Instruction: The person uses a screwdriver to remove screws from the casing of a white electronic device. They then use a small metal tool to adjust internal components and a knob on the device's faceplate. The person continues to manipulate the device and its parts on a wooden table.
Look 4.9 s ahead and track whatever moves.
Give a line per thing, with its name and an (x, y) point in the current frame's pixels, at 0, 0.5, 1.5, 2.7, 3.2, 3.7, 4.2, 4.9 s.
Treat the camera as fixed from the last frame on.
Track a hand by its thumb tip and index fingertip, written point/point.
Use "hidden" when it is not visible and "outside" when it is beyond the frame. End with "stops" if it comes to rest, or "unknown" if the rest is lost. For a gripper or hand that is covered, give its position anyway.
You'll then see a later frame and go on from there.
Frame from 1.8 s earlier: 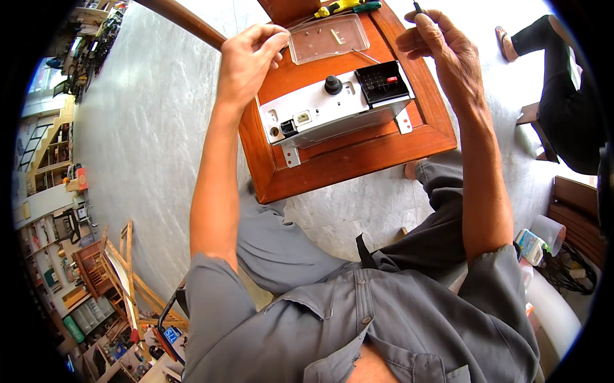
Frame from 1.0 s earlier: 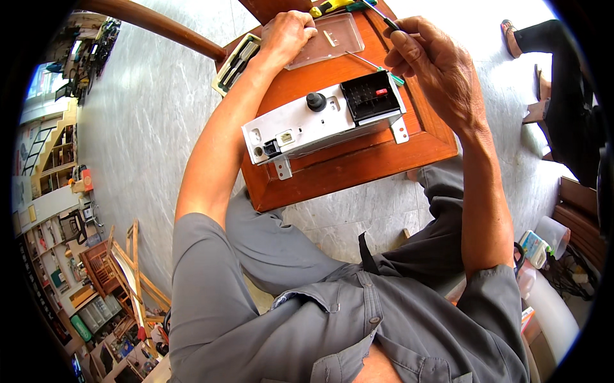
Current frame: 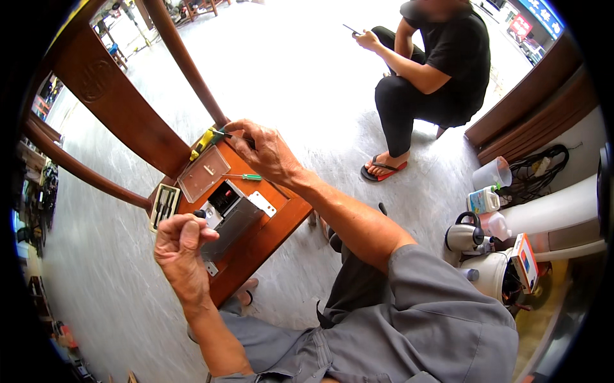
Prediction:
black-handled precision screwdriver: (233, 135) (230, 130) (236, 233) (234, 226) (232, 227) (233, 224) (230, 216) (224, 209)
left hand: (190, 223)/(189, 218) (212, 262)/(220, 254) (206, 248)/(224, 245) (202, 247)/(216, 240) (203, 248)/(216, 241) (202, 247)/(218, 238) (208, 247)/(220, 238) (210, 243)/(223, 235)
right hand: (235, 140)/(231, 133) (233, 139)/(223, 129) (240, 233)/(237, 217) (241, 218)/(232, 210) (239, 222)/(231, 212) (242, 219)/(230, 209) (234, 211)/(228, 201) (215, 199)/(212, 172)

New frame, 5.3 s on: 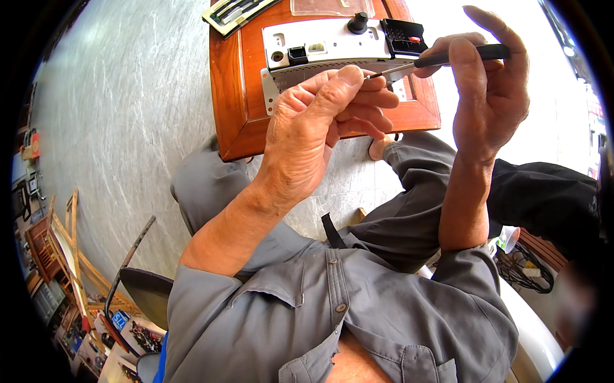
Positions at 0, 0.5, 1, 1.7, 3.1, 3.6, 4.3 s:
black-handled precision screwdriver: (437, 59) (449, 5) (421, 15) (418, 25) (409, 28) (407, 19) (396, 12)
white metal electronic device with black knob: (343, 51) (343, 51) (347, 54) (353, 56) (351, 56) (352, 55) (357, 57)
tiny metal screw: (367, 78) (384, 22) (363, 36) (363, 44) (361, 49) (359, 48) hidden
left hand: (345, 68)/(379, 84) (341, 86)/(335, 75) (346, 70)/(321, 10) (348, 77)/(326, 18) (351, 80)/(330, 16) (348, 75)/(322, 19) (341, 63)/(318, 13)
right hand: (468, 36)/(473, 10) outside outside (427, 5)/outside (417, 12)/outside (420, 4)/outside (403, 11)/(412, 10)

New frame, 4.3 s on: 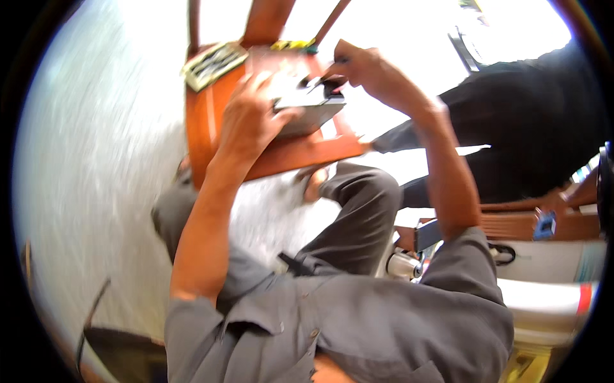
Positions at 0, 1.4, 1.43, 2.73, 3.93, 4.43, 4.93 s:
black-handled precision screwdriver: (329, 72) (334, 69) (324, 66) (319, 63) (381, 90) (374, 121) (370, 129)
white metal electronic device with black knob: (302, 105) (305, 107) (297, 106) (292, 110) (285, 104) (275, 100) (239, 112)
left hand: (293, 109)/(281, 75) (290, 113)/(277, 79) (290, 112)/(276, 77) (293, 108)/(278, 74) (278, 111)/(268, 65) (264, 107)/(245, 84) (221, 74)/(221, 90)
right hand: (334, 70)/(338, 69) (317, 67)/(326, 62) (317, 65)/(326, 60) (308, 47)/(319, 54) (392, 87)/(378, 83) (386, 118)/(373, 118) (381, 124)/(369, 126)

